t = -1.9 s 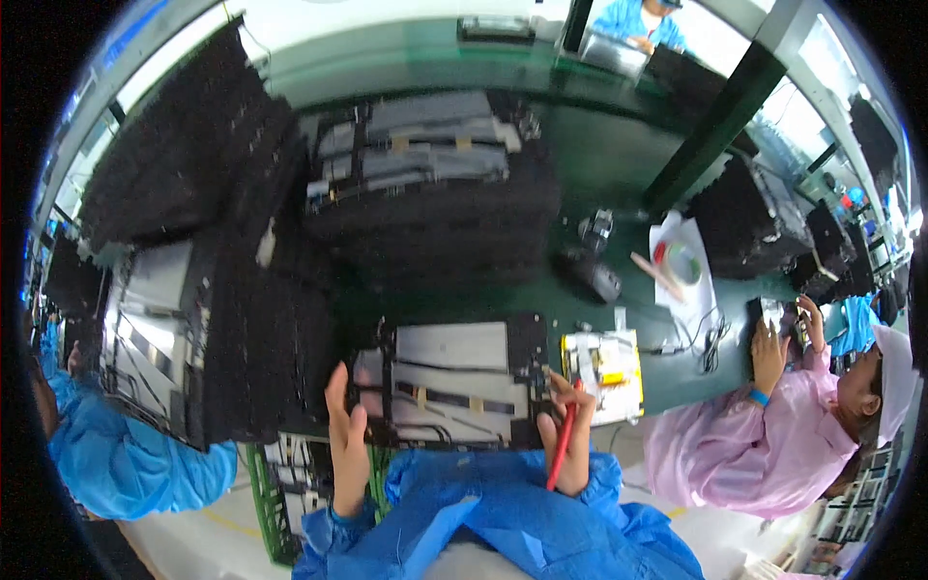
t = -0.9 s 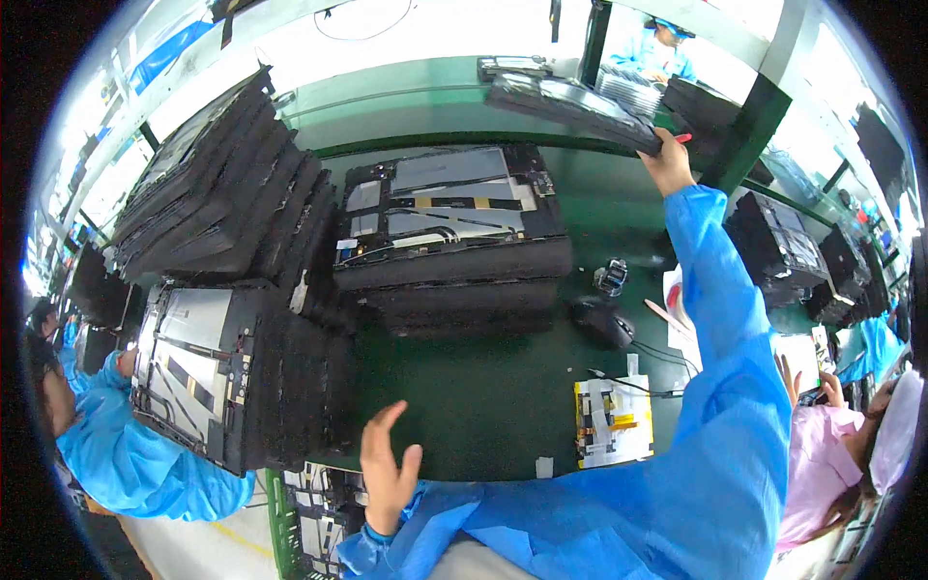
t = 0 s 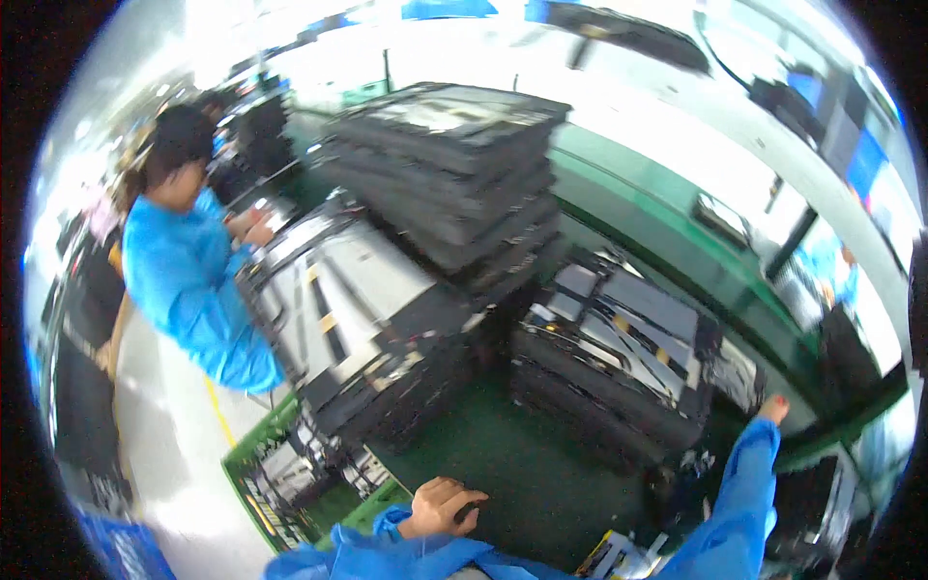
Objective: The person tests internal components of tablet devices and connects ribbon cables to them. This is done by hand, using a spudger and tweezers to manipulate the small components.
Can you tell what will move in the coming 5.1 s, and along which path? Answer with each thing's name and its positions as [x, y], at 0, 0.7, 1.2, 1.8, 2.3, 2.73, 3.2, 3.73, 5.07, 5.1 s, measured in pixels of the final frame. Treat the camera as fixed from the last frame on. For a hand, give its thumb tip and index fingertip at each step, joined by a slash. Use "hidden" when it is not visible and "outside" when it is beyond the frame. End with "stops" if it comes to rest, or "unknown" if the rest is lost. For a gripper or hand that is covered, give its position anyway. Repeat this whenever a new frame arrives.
red pen-like spudger: hidden [767, 454] [729, 466] [749, 483] [627, 492] stops
tablet display panel with ribbon cables: [624, 326] [624, 326] [624, 326] [624, 326] [624, 326] [627, 320] [561, 497] [504, 499] stops
black foam pad: [602, 380] [602, 380] [602, 380] [602, 380] [602, 380] [606, 368] [518, 556] [487, 549] [484, 535] [484, 535]
left hand: [474, 509]/[484, 494] [482, 502]/[485, 499] [467, 498]/[477, 496] [509, 407]/[476, 340] [494, 344]/[483, 299] [535, 341]/[526, 296] [418, 543]/[427, 452] [461, 510]/[469, 476] [457, 456]/[453, 436] [454, 454]/[453, 437]
right hand: [776, 392]/[777, 394] [747, 428]/[746, 423] [716, 436]/[715, 433] [736, 458]/[741, 448] [660, 490]/[662, 468] [712, 376]/[710, 358] [649, 579]/[686, 544] [538, 551]/[574, 519] [570, 539]/[571, 534] [570, 538]/[572, 533]

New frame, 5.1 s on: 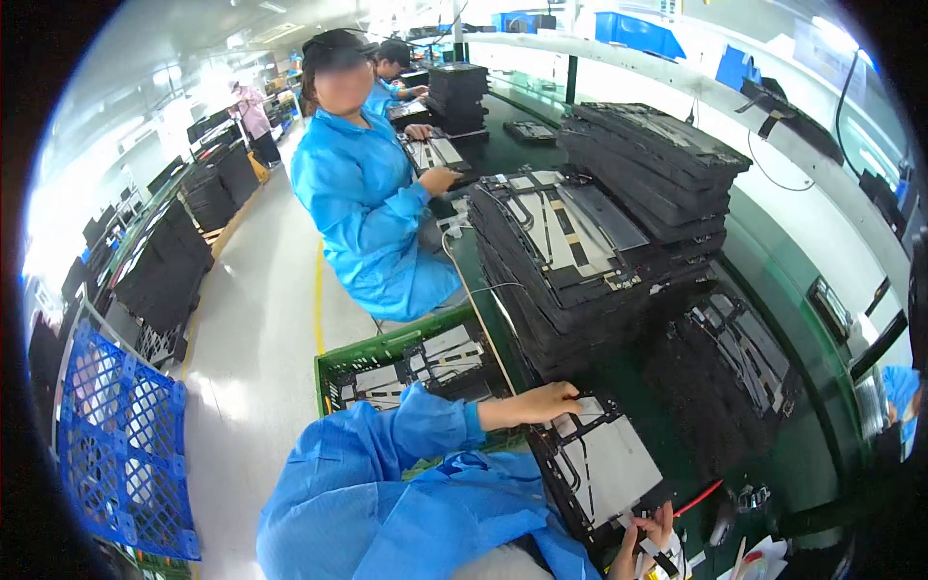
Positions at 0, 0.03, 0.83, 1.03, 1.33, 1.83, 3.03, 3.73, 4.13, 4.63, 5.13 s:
tablet display panel with ribbon cables: [597, 461] [598, 461] [610, 441] [619, 428] [619, 436] [586, 504] [595, 465] [603, 471] stops
black foam pad: [563, 496] [563, 496] [568, 504] [574, 509] [596, 547] stops
left hand: [580, 411]/[577, 398] [579, 408]/[576, 399] [627, 373]/[623, 389] [613, 370]/[621, 383] [573, 372]/[593, 365] [536, 444]/[559, 466] [643, 507]/[668, 490] [638, 563]/[640, 558] [634, 529]/[632, 527] stops
right hand: [634, 525]/[638, 521] [635, 524]/[638, 520] [620, 564]/[618, 537] [606, 556]/[604, 528] [669, 536]/[621, 518] [644, 572]/[651, 554] [622, 545]/[629, 537] outside/[657, 571] outside/[662, 567] outside/[650, 565] [621, 573]/[642, 554]

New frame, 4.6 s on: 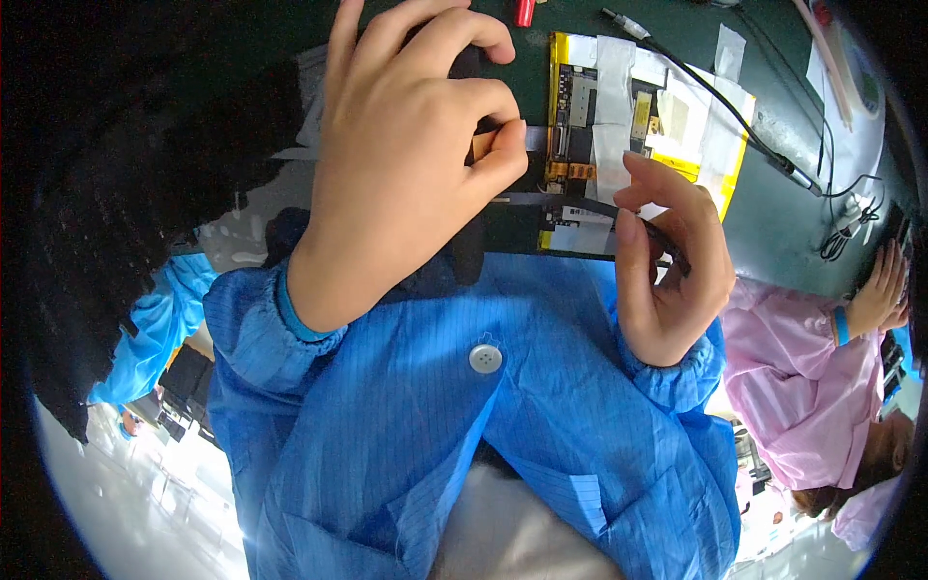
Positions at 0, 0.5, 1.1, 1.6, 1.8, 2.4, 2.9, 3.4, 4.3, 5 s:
left hand: [484, 129]/[465, 137] [499, 128]/[478, 129] [558, 160]/[549, 133] [532, 220]/[565, 197] [543, 210]/[572, 188] [525, 164]/[548, 152] [535, 166]/[556, 154] [547, 172]/[558, 155] [557, 324]/[611, 313] outside
right hand: [622, 216]/[631, 159] [595, 205]/[585, 145] [650, 246]/[639, 172] [638, 260]/[646, 233] [598, 224]/[613, 196] [613, 216]/[617, 185] [594, 217]/[579, 173] [606, 241]/[582, 174] [632, 214]/[622, 157] [705, 133]/[687, 87]

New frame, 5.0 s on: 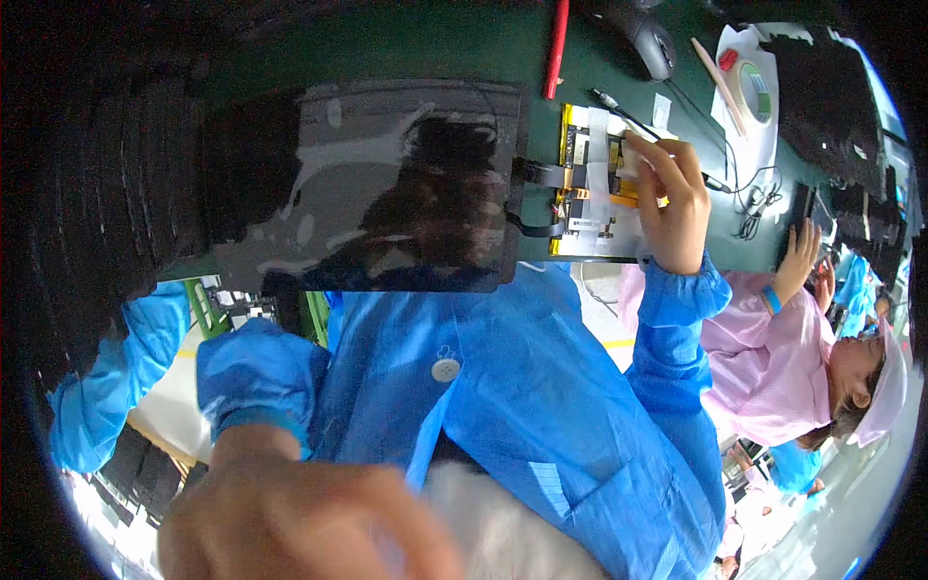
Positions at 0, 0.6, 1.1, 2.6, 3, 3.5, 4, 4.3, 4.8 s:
clear protective film: [370, 186] [370, 186] [370, 186] [370, 186] [366, 196] [372, 302] [391, 344] [381, 318] [391, 299]
right hand: [644, 167]/[632, 137] [645, 163]/[635, 138] [523, 267]/[502, 226] [514, 375]/[464, 320] [484, 258]/[454, 200] [475, 311]/[462, 296] [475, 398]/[453, 383] [495, 340]/[478, 336] [520, 322]/[493, 326]

